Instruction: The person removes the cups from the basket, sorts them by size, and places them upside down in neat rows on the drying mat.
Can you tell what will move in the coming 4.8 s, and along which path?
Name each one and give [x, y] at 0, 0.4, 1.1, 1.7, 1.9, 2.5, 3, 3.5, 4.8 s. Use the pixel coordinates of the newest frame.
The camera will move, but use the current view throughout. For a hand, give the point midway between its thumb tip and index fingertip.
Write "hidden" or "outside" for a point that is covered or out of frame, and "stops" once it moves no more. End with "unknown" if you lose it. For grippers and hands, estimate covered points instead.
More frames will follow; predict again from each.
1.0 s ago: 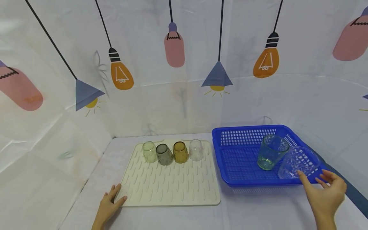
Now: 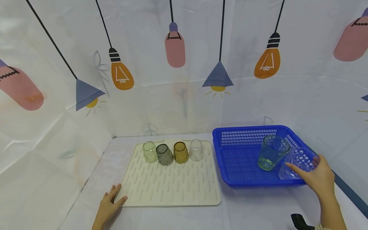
tall clear glass: [298, 164] [301, 164] [316, 157] [302, 158] [294, 159] [277, 162] [264, 164] [248, 166] [212, 169]
left hand: [121, 194] [121, 194] [121, 194] [119, 192] [120, 190] [137, 185] [158, 178] [177, 175] [212, 166]
right hand: [311, 160] [314, 160] [333, 151] [317, 151] [308, 153] [286, 156] [270, 158] [253, 160] [215, 168]

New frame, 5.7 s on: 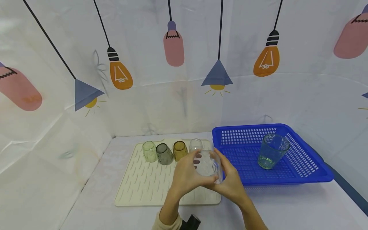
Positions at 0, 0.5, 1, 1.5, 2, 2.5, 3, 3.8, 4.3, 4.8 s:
tall clear glass: [208, 167] [203, 164] [207, 163] [212, 161] [218, 161] [215, 157] [202, 159] [183, 163] [166, 165] [156, 169]
left hand: [210, 164] [197, 159] [190, 157] [191, 156] [197, 163] [186, 182] [148, 190] [121, 194] stops
right hand: [210, 167] [218, 168] [224, 167] [225, 165] [235, 155] [222, 149] [204, 150] [180, 153] [161, 157] [149, 161]

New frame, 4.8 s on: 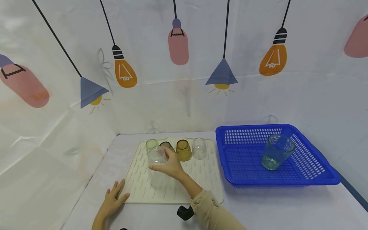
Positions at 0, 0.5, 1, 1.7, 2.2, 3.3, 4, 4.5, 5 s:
tall clear glass: [159, 167] [151, 169] stops
right hand: [152, 159] [144, 163] [142, 165] [146, 167] [165, 166] [240, 157] [287, 148] [291, 145] [286, 144]

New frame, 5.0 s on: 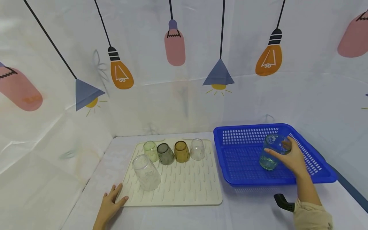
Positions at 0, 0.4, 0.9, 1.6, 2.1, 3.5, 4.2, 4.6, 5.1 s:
tall green glass: [274, 152] [274, 154] [277, 152] [272, 154] [261, 157] [221, 168] [210, 174] [207, 177] [203, 179]
left hand: [122, 194] [121, 194] [122, 195] [120, 192] [126, 186] [183, 171] [204, 168] [206, 171] [206, 173]
right hand: [283, 143] [282, 145] [287, 144] [280, 145] [268, 149] [224, 161] [211, 167] [209, 170] [208, 173]

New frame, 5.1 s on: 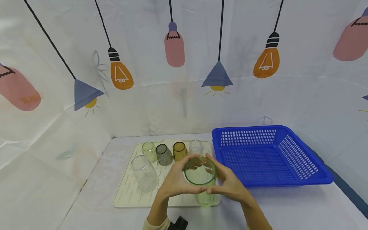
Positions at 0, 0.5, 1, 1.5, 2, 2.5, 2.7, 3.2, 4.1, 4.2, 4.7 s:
tall green glass: [202, 179] [201, 177] [198, 179] [199, 173] [204, 165] [210, 164] [211, 167] [212, 171] [203, 173] [201, 172] [191, 172]
left hand: [205, 173] [203, 171] [201, 178] [185, 170] [182, 164] [190, 168] [188, 173] [163, 194] [121, 197] stops
right hand: [207, 173] [201, 181] [197, 185] [217, 170] [216, 166] [222, 159] [224, 159] [219, 162] [205, 165] [203, 165] [189, 164]

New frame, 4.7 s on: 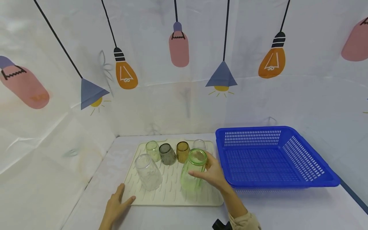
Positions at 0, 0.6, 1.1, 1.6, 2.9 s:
tall green glass: [194, 171] [181, 173] [175, 171] [171, 170] [171, 171]
right hand: [192, 163] [177, 166] [171, 164] [167, 164] [190, 173]

